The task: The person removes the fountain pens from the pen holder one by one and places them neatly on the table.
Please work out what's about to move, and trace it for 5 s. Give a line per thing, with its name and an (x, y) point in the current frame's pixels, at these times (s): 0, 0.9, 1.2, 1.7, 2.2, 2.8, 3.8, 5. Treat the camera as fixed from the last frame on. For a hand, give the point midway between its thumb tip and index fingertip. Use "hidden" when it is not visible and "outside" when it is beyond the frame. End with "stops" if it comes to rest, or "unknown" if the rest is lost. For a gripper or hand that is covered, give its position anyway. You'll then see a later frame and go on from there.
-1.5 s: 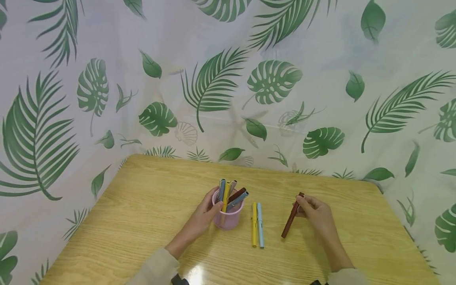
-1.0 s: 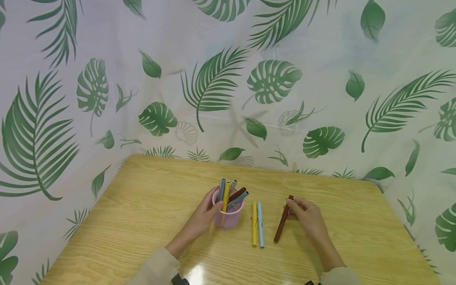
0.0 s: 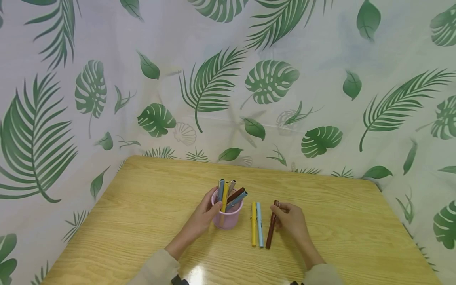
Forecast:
blue fountain pen: (236, 201) (236, 201) (236, 201) (236, 201) (236, 201) (236, 201) (236, 199) (258, 191)
right hand: (275, 202) (272, 202) (272, 202) (273, 197) (261, 194) (249, 192) (244, 188) (273, 178)

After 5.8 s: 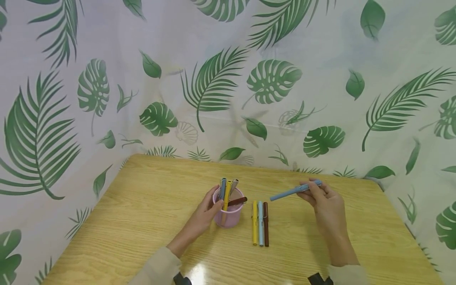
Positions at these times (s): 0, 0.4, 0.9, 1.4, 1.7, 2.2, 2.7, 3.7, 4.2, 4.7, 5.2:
blue fountain pen: (296, 191) (309, 197) (318, 208) (309, 216) (301, 218) (288, 223) (282, 229) (275, 230) (273, 230) (269, 230) (267, 233)
right hand: (308, 178) (320, 182) (326, 189) (314, 194) (307, 197) (294, 200) (288, 203) (280, 203) (279, 202) (279, 201) (276, 197)

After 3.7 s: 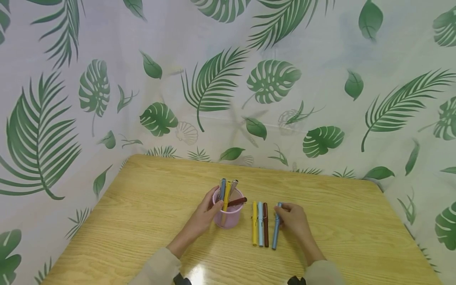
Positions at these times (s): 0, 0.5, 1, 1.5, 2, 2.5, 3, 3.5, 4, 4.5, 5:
dark red fountain pen: (236, 203) (236, 203) (236, 203) (236, 203) (236, 203) (236, 203) (236, 201) (239, 197) (250, 190) (278, 187) (302, 191)
right hand: (280, 202) (279, 201) (279, 201) (276, 196) (261, 194) (248, 196) (245, 195) (252, 186) (268, 177) (295, 172) (315, 175)

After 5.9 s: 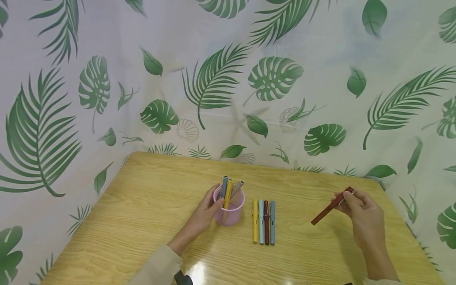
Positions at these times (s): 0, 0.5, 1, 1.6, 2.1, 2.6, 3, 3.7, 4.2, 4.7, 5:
dark red fountain pen: (332, 206) (324, 212) (309, 216) (293, 221) (285, 222) (281, 224) (279, 224) (275, 226) stops
right hand: (340, 187) (330, 191) (315, 193) (299, 196) (292, 197) (287, 199) (284, 199) (286, 198) (273, 191) (254, 185) (246, 184)

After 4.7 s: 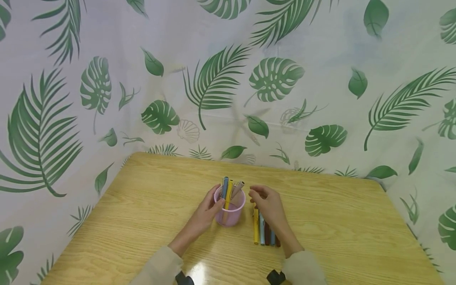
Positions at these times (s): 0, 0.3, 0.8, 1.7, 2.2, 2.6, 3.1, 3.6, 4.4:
gray fountain pen: (237, 189) (237, 189) (236, 190) (253, 188) (277, 189) (301, 193) (313, 204) (318, 210) (309, 219)
right hand: (255, 186) (246, 185) (240, 184) (266, 178) (290, 175) (311, 176) (321, 183) (324, 189) (311, 195)

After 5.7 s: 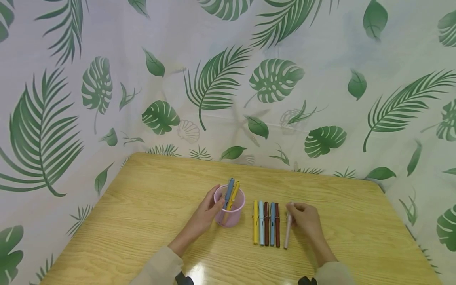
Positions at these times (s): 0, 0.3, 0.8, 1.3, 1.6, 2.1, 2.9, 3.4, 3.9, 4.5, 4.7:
yellow fountain pen: (233, 196) (233, 196) (233, 196) (233, 196) (233, 196) (233, 196) (233, 196) (233, 196) (237, 195) (259, 189) (268, 188)
right hand: (290, 200) (288, 201) (287, 201) (288, 200) (287, 196) (273, 188) (246, 184) (241, 183) (247, 182) (273, 178) (282, 177)

